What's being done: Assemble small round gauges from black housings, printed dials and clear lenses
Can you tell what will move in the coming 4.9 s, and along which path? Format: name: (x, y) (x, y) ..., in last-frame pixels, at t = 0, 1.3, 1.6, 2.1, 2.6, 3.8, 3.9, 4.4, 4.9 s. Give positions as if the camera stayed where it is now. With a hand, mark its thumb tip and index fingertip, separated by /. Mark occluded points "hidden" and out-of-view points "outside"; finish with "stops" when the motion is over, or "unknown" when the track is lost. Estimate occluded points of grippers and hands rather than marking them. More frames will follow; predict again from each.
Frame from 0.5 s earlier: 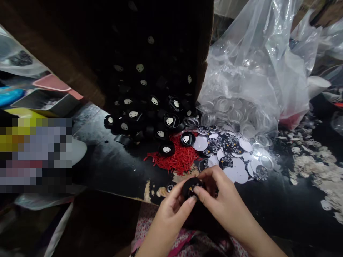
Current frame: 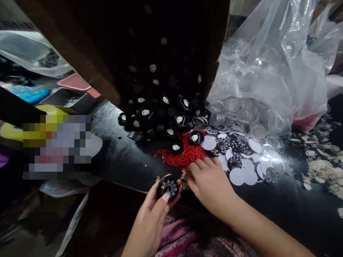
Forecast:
black gauge housing with printed dial: (168, 189) (165, 184) (171, 183) (169, 185) (178, 184) (189, 189) (188, 189) (191, 182) (194, 180)
left hand: (168, 189)/(168, 178) (167, 181)/(166, 175) (170, 183)/(169, 173) (168, 183)/(170, 172) (176, 183)/(178, 175) (190, 195)/(190, 180) (188, 193)/(189, 180) (192, 186)/(192, 171) (187, 182)/(191, 175)
right hand: (190, 174)/(190, 175) (290, 196)/(289, 200) (232, 191)/(224, 188) (190, 177)/(190, 179) (197, 182)/(195, 182) (200, 194)/(202, 204) (200, 193)/(200, 205) (202, 184)/(194, 184) (200, 181)/(199, 185)

